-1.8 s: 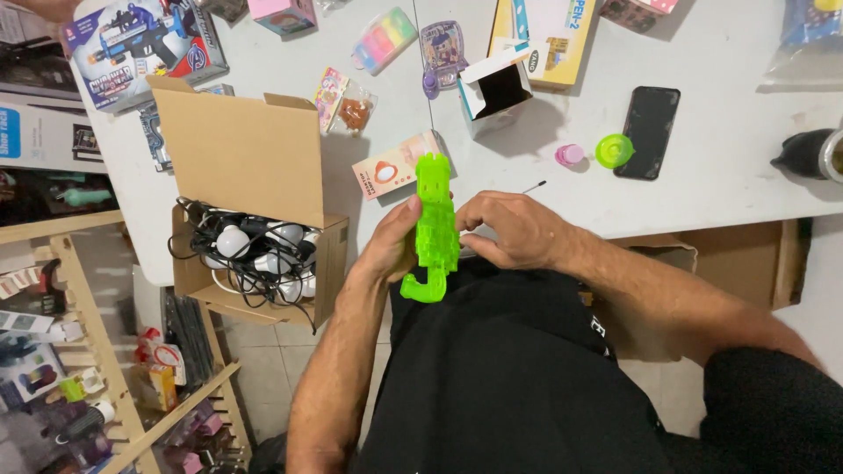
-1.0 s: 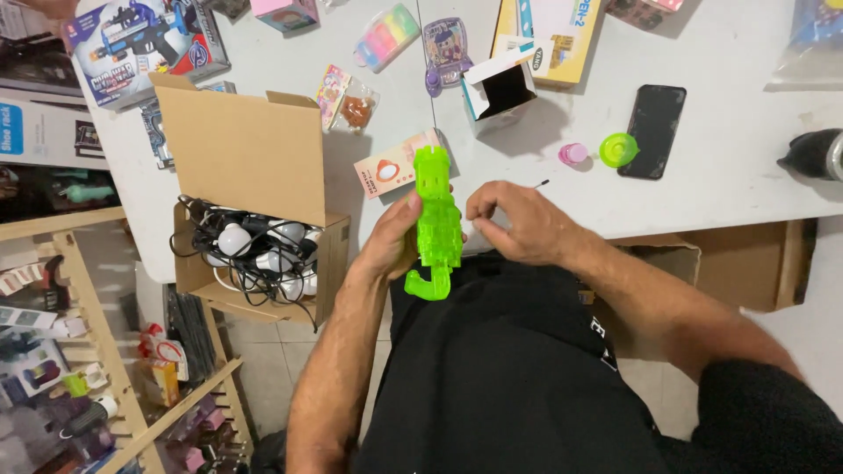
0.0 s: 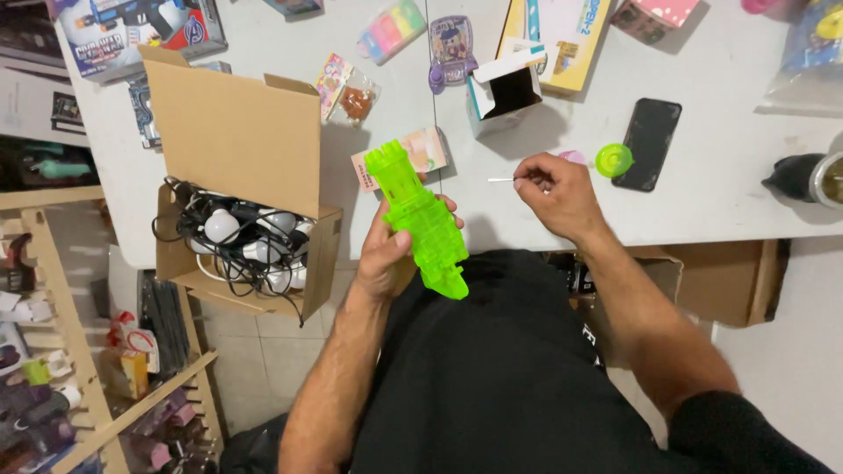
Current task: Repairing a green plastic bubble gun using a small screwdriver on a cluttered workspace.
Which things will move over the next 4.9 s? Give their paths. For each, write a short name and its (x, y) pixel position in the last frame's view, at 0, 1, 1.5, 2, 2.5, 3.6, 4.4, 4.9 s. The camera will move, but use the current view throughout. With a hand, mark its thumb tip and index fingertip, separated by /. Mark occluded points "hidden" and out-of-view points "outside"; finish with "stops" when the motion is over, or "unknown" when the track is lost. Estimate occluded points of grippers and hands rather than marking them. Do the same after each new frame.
green plastic bubble gun: (420, 220) (421, 214) (421, 216) (420, 216) (419, 216) (430, 225) (440, 235) (442, 223)
small screwdriver: (511, 180) (493, 205) (484, 210) (478, 215) (471, 214) (474, 223) hidden hidden
left hand: (408, 240)/(424, 179) (434, 256)/(422, 173) (433, 256)/(421, 175) (432, 251)/(416, 176) (429, 250)/(415, 177) (449, 271)/(436, 194) (457, 276)/(450, 207) (455, 260)/(446, 198)
right hand: (518, 185)/(518, 176) (494, 202)/(497, 198) (489, 203)/(487, 212) (480, 211)/(476, 222) (475, 212)/(469, 223) (472, 233)/(469, 217) (475, 240)/(477, 234) (471, 242)/(474, 221)

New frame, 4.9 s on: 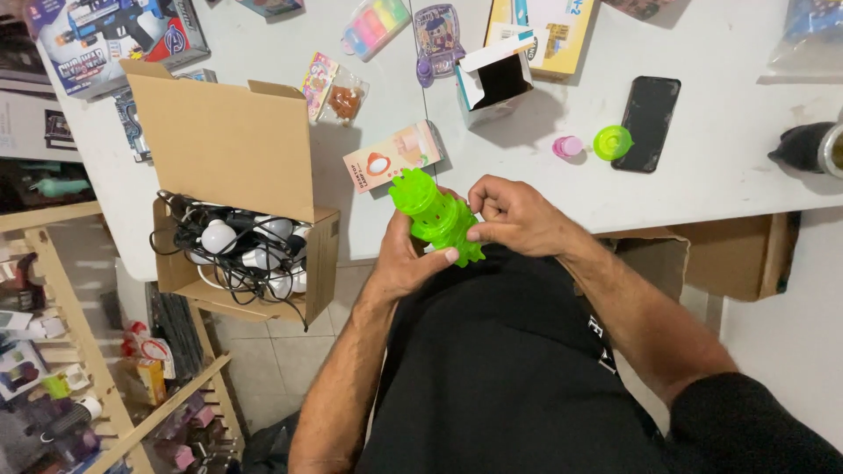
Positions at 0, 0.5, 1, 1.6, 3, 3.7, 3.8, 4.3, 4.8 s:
green plastic bubble gun: (439, 219) (455, 201) (477, 182) (481, 174) (464, 173) (459, 176) (458, 181) (453, 163) (452, 164)
electric bubble gun box: (495, 76) (495, 76) (495, 76) (495, 76) (495, 76) (495, 76) (495, 76) (504, 118) (504, 116)
left hand: (454, 255)/(441, 192) (466, 224)/(459, 186) (487, 198)/(484, 172) (490, 187)/(490, 162) (474, 199)/(476, 151) (482, 204)/(470, 148) (481, 208)/(473, 163) (485, 192)/(471, 143) (483, 188)/(469, 139)
right hand: (470, 235)/(471, 213) (473, 217)/(478, 207) (490, 198)/(496, 190) (492, 196)/(499, 186) (508, 179)/(515, 170) (502, 173)/(509, 166) (501, 172)/(508, 166) (496, 163)/(502, 153) (499, 157)/(503, 149)

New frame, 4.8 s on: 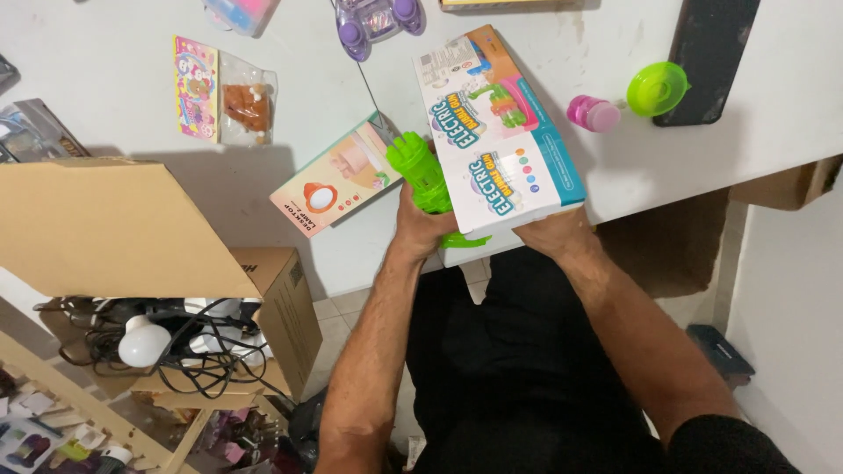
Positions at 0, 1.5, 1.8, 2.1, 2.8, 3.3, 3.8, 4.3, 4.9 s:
green plastic bubble gun: (427, 184) (442, 193) (444, 191) (452, 201) (432, 231) (422, 222) (427, 217) stops
small screwdriver: hidden (482, 183) (483, 187) (493, 181) (512, 169) (518, 196) (497, 218) stops
electric bubble gun box: (499, 129) (462, 51) (466, 62) stops
left hand: (480, 217)/(443, 137) (478, 222)/(427, 135) (479, 220)/(452, 160) (493, 227)/(462, 170) (426, 276)/(456, 166) (424, 272)/(435, 154) (474, 274)/(433, 152) (491, 271)/(430, 153) (487, 272)/(418, 152)
right hand: (497, 177)/(502, 163) (490, 172)/(483, 152) (492, 178)/(474, 153) (498, 180)/(481, 139) (513, 178)/(519, 160) (519, 201)/(529, 203) (504, 213)/(501, 213) (502, 211)/(509, 220) (499, 214)/(510, 227)

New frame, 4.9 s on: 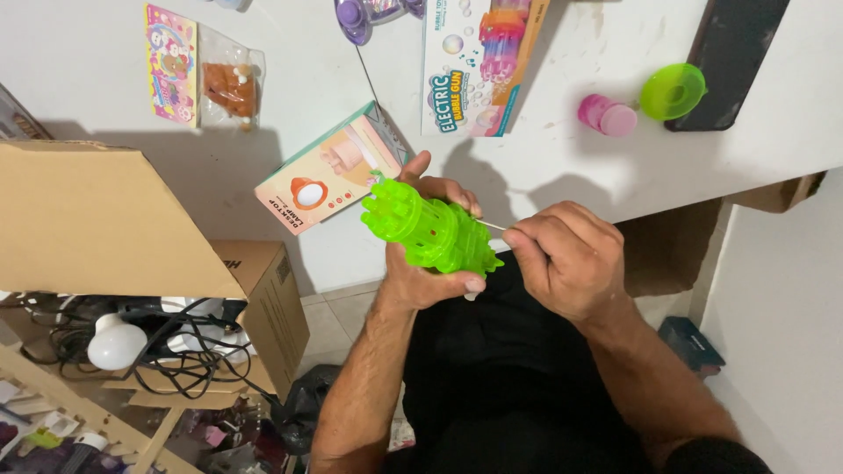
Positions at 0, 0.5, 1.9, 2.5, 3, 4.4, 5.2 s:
green plastic bubble gun: (432, 230) (433, 234) (429, 231) (430, 243) (439, 251) (420, 228) (419, 230)
small screwdriver: (502, 229) (503, 233) (506, 226) (495, 226) (491, 227) (490, 216) (486, 213)
left hand: (490, 285)/(422, 155) (487, 291)/(419, 153) (485, 279)/(402, 153) (493, 287)/(396, 162) (505, 279)/(403, 173) (483, 271)/(380, 154) (481, 275)/(380, 155)
right hand: (507, 226)/(517, 238) (506, 230)/(519, 243) (508, 227)/(503, 208) (501, 219)/(513, 239) (500, 222)/(511, 245) (498, 216)/(495, 216) (494, 209)/(496, 216)

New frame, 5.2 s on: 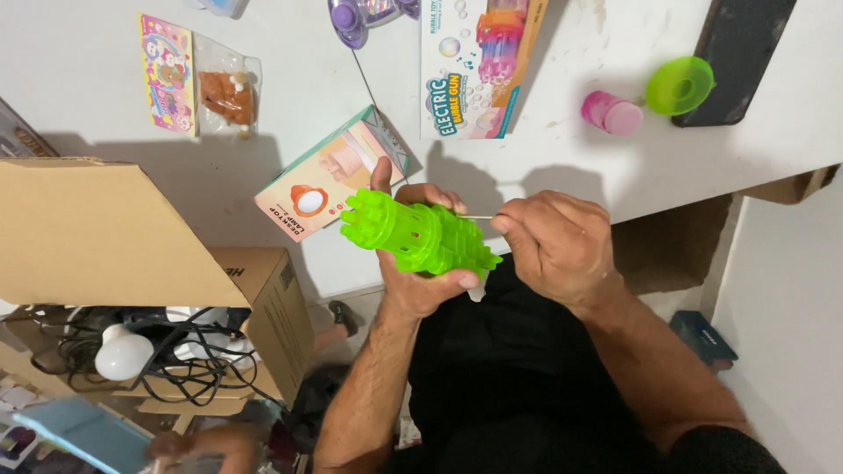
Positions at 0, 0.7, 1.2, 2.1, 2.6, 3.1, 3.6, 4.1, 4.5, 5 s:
green plastic bubble gun: (421, 236) (419, 237) (403, 265) outside outside outside outside outside outside outside
small screwdriver: (489, 217) (470, 227) (509, 199) (389, 429) (360, 439) (377, 448) outside outside outside outside
left hand: (486, 281)/(380, 161) (481, 281)/(383, 157) (453, 329)/(376, 184) outside outside outside outside outside outside outside
right hand: (497, 213)/(499, 220) (475, 236)/(478, 237) (513, 203)/(518, 195) (394, 435)/(399, 426) (366, 444)/(370, 438) (379, 460)/(384, 437) outside/(357, 472) outside/(362, 473) outside outside

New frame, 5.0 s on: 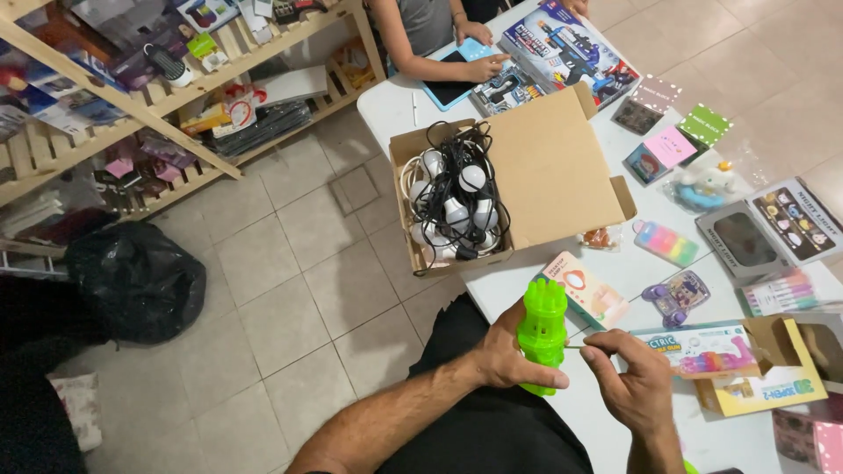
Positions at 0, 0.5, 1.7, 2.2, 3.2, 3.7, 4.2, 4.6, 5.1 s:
small screwdriver: (581, 348) (586, 350) (592, 353) (598, 344) (598, 339) (601, 346) (597, 346) (592, 344) (583, 343)
left hand: (565, 381)/(563, 310) (571, 387)/(570, 314) (575, 389)/(571, 325) (569, 387)/(562, 325) (561, 373)/(564, 310) (568, 396)/(558, 269) (563, 394)/(549, 269) (563, 392)/(547, 268) (574, 385)/(563, 292)
right hand: (583, 349)/(585, 347) (592, 352)/(591, 349) (595, 356)/(594, 354) (605, 353)/(602, 341) (606, 346)/(609, 336) (610, 347)/(599, 345) (602, 347)/(595, 345) (605, 348)/(593, 353) (596, 344)/(590, 339)

